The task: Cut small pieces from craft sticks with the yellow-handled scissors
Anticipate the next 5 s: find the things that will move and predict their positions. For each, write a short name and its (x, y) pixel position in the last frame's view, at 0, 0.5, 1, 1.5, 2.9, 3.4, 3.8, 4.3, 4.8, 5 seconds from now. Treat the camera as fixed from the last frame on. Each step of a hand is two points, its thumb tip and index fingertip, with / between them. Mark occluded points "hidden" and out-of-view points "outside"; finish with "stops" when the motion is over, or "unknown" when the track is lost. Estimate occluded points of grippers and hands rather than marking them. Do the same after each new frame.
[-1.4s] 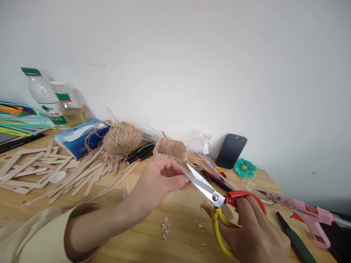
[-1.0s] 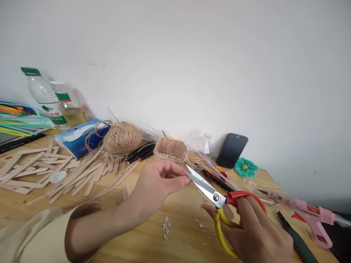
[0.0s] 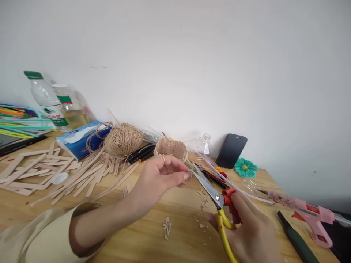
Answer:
yellow and red handled scissors: (220, 203) (218, 204) (220, 205) (227, 204) (223, 206) (233, 202) (228, 203) (225, 204) (230, 212) (229, 212)
small cut piece of craft stick: (191, 174) (189, 173) (189, 173) (192, 172) (189, 170) (191, 168) (192, 173) (195, 189) (199, 218) (199, 220)
left hand: (191, 174)/(187, 172) (191, 173)/(188, 170) (190, 175)/(188, 172) (191, 172)/(188, 171) (187, 173)/(188, 171) (189, 171)/(188, 166) (192, 175)/(190, 173) (196, 191)/(194, 187) (197, 215)/(201, 216) (198, 217)/(201, 217)
right hand: (212, 208)/(227, 213) (213, 206)/(229, 216) (209, 210)/(229, 216) (212, 207)/(233, 217) (212, 208)/(232, 217) (214, 204)/(234, 219) (226, 214)/(222, 223) (207, 221)/(215, 231) (200, 225)/(206, 222) (201, 224)/(207, 226)

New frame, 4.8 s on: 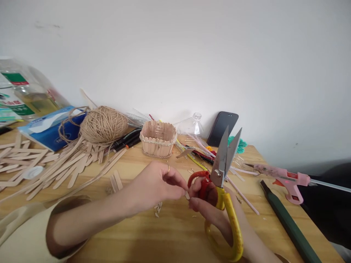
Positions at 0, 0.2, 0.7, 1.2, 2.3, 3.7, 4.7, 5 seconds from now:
yellow and red handled scissors: (218, 186) (217, 187) (217, 188) (205, 187) (200, 191) stops
small cut piece of craft stick: (187, 195) (187, 197) (187, 197) (181, 160) (180, 161) (178, 166) stops
left hand: (185, 192)/(189, 193) (185, 194)/(189, 194) (186, 196)/(186, 199) (181, 160)/(181, 164) (181, 161)/(179, 163) (179, 169)/(176, 169) stops
right hand: (189, 201)/(194, 197) (189, 200)/(195, 201) (190, 200)/(196, 201) (190, 200)/(190, 198) (190, 207)/(196, 206) (183, 206)/(195, 205) (187, 207)/(197, 208) (187, 207)/(198, 209)

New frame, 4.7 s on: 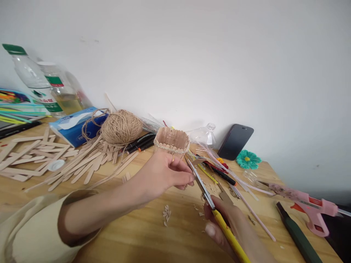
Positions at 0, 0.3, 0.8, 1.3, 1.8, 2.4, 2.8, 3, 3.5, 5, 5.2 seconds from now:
yellow and red handled scissors: (213, 207) (213, 208) (214, 209) (213, 210) (222, 198) (234, 210) (229, 206) (239, 196) (253, 187) (247, 187) (249, 186)
small cut piece of craft stick: (195, 177) (194, 178) (195, 178) (195, 178) (197, 176) (203, 211) (199, 207) hidden hidden hidden hidden
left hand: (194, 179)/(192, 180) (194, 180)/(193, 181) (194, 180)/(194, 181) (194, 181)/(194, 182) (197, 177)/(197, 179) (200, 209)/(201, 214) (193, 201)/(193, 206) (187, 185)/(187, 188) (187, 197)/(190, 204) (157, 188)/(159, 193) (152, 179)/(155, 181)
right hand: (205, 222)/(210, 224) (205, 222)/(211, 226) (201, 220)/(215, 227) (196, 218)/(217, 227) (204, 207)/(217, 221) (203, 213)/(207, 213) (205, 212)/(211, 218) (212, 201)/(216, 205) (221, 189)/(226, 194) (216, 188)/(221, 197) unknown

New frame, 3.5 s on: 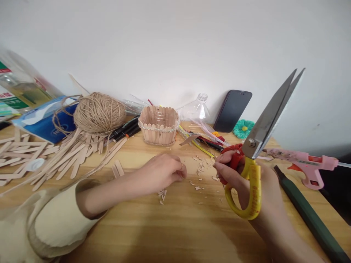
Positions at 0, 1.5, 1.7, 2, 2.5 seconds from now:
left hand: (181, 175)/(185, 180) (148, 171)/(152, 175) (142, 163)/(147, 164) (151, 161)/(156, 162) (158, 159)/(161, 162)

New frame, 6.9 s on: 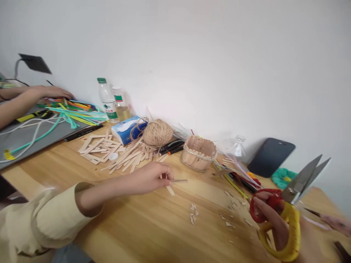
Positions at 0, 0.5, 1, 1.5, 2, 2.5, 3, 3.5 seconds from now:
yellow and red handled scissors: hidden outside outside outside outside (276, 223) (244, 198) (251, 210)
wooden craft stick: (177, 180) (201, 188) (214, 203) (246, 231) (242, 224) (213, 196) (209, 186) (212, 185)
left hand: (172, 182)/(171, 187) (201, 192)/(199, 196) (218, 207)/(217, 210) (245, 229)/(246, 233) (247, 230)/(244, 231) (235, 209)/(226, 206) (225, 193)/(218, 193) (224, 186)/(219, 184)

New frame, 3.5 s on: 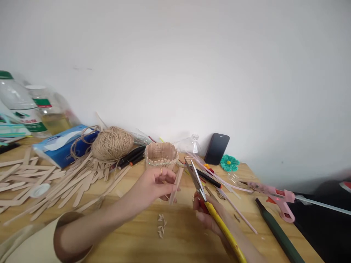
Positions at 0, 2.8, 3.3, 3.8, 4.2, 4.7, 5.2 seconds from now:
yellow and red handled scissors: (205, 200) hidden hidden (212, 179) (182, 152) (194, 136) (207, 131)
wooden craft stick: (176, 186) (185, 192) stops
small craft-stick basket with lace trim: (161, 156) (163, 146) (161, 158) (176, 161) (172, 159) (181, 149) (191, 148)
black marker with orange end: (138, 159) (138, 159) (138, 159) (138, 159) (138, 159) (138, 159) (146, 151)
left hand: (182, 187)/(178, 185) (144, 154)/(153, 155) (153, 183)/(145, 171) (166, 188)/(170, 168) (148, 186)/(152, 174) (157, 172)/(145, 158) (166, 169)/(161, 158)

